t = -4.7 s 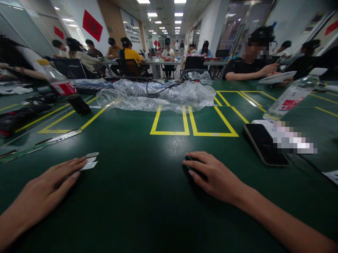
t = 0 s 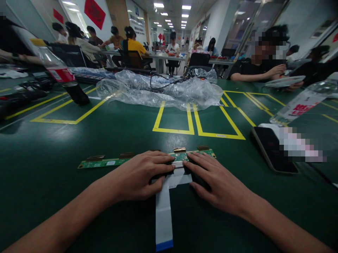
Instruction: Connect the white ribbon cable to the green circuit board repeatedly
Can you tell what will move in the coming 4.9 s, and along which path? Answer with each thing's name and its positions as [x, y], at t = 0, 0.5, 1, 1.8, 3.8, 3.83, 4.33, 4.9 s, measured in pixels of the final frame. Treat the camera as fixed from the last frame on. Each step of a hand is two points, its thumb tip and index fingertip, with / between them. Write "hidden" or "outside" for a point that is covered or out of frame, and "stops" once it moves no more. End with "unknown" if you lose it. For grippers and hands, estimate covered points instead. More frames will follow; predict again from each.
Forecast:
white ribbon cable: [164, 204] [160, 203] [159, 204] [157, 200] [59, 211] [65, 215] [179, 202] [179, 200]
long green circuit board: [147, 158] [152, 155] [154, 154] [155, 153] [53, 135] stops
left hand: [163, 176]/[178, 169] [164, 179]/[179, 168] [164, 181]/[179, 166] [170, 173]/[180, 164] [91, 173]/[107, 158] [91, 173]/[107, 158] [177, 174]/[187, 167] [177, 175]/[187, 161]
right hand: [193, 184]/[183, 163] [194, 189]/[183, 168] [192, 187]/[183, 166] [192, 186]/[183, 167] [195, 185]/[184, 173] [195, 185]/[184, 173] [196, 184]/[185, 173] [194, 187]/[183, 170]

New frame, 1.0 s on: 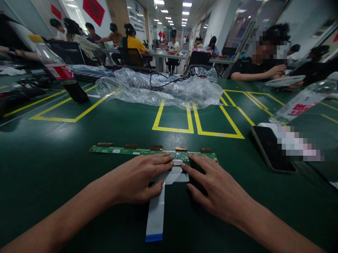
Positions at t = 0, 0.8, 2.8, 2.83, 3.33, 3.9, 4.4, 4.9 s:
white ribbon cable: [157, 202] [156, 198] [57, 209] [64, 213] [177, 200] [177, 198] [175, 195] [175, 195]
long green circuit board: [152, 153] [153, 151] [50, 133] [50, 133] [50, 133] [50, 133] [50, 133] [37, 135]
left hand: [163, 179]/[178, 164] [169, 172]/[178, 162] [90, 171]/[106, 157] [90, 171]/[106, 157] [176, 172]/[186, 165] [175, 174]/[186, 159] [134, 146]/[137, 134] [51, 143]/[50, 137]
right hand: [191, 185]/[182, 165] [190, 184]/[181, 165] [193, 183]/[182, 172] [193, 183]/[182, 172] [194, 182]/[184, 172] [192, 185]/[181, 168] stops

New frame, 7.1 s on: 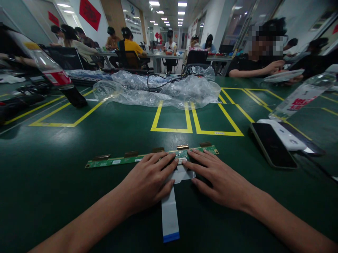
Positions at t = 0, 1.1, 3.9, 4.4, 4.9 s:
white ribbon cable: [169, 202] [168, 201] hidden [93, 203] [167, 216]
long green circuit board: [152, 156] [150, 155] [16, 145] stops

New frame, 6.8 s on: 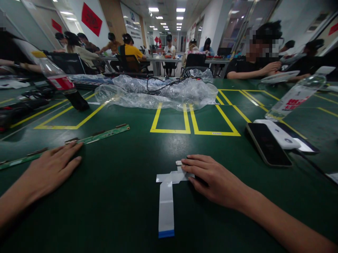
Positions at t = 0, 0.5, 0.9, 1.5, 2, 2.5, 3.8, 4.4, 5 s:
white ribbon cable: [166, 195] [168, 197] [168, 211] [165, 209] [164, 209] [160, 212] [159, 209] [158, 210] [160, 212]
long green circuit board: [66, 146] [131, 143] [171, 150] [168, 148] [166, 149] [159, 150] [158, 151] [159, 151] [165, 153]
left hand: [84, 156]/[85, 144] [150, 157]/[150, 141] [181, 175]/[183, 156] [178, 180]/[181, 160] [177, 181]/[180, 160] [178, 183]/[180, 160] [175, 185]/[179, 163] [176, 182]/[179, 164] [178, 174]/[179, 157]
right hand: [193, 181]/[179, 169] [193, 181]/[179, 168] [191, 181]/[178, 169] [190, 182]/[178, 168] [189, 188]/[179, 166] [193, 181]/[181, 165] [196, 174]/[184, 167] [195, 175]/[183, 166] [195, 176]/[183, 162]

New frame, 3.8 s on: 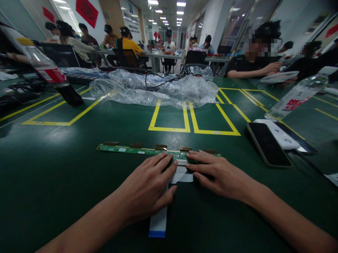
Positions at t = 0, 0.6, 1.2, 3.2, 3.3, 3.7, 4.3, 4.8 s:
white ribbon cable: [160, 217] [158, 218] [160, 220] outside [17, 185] [83, 203] [157, 224] [170, 225]
long green circuit board: [158, 153] [160, 152] [165, 153] [25, 139] stops
left hand: [175, 186]/[179, 163] [176, 183]/[179, 164] [177, 175]/[179, 156] unknown

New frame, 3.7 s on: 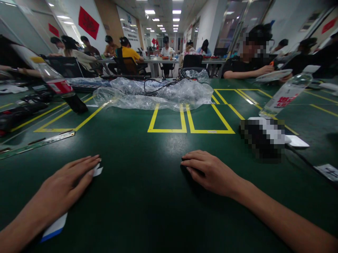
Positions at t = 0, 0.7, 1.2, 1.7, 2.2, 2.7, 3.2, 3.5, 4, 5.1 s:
white ribbon cable: [92, 192] [155, 213] [166, 214] [164, 205] [166, 188] [166, 186] [166, 186] [166, 187] [165, 190] [166, 198]
long green circuit board: [34, 145] [34, 145] [34, 145] [34, 145] [34, 145] [50, 145] [58, 145] [95, 144] [154, 142] [154, 145]
right hand: [190, 169]/[179, 166] [188, 172]/[177, 162] [186, 170]/[176, 160] [187, 170]/[177, 159] [187, 173]/[177, 161] [189, 173]/[178, 160] [189, 173]/[178, 159] [189, 176]/[178, 160] [187, 179]/[178, 161] [185, 178]/[176, 161]

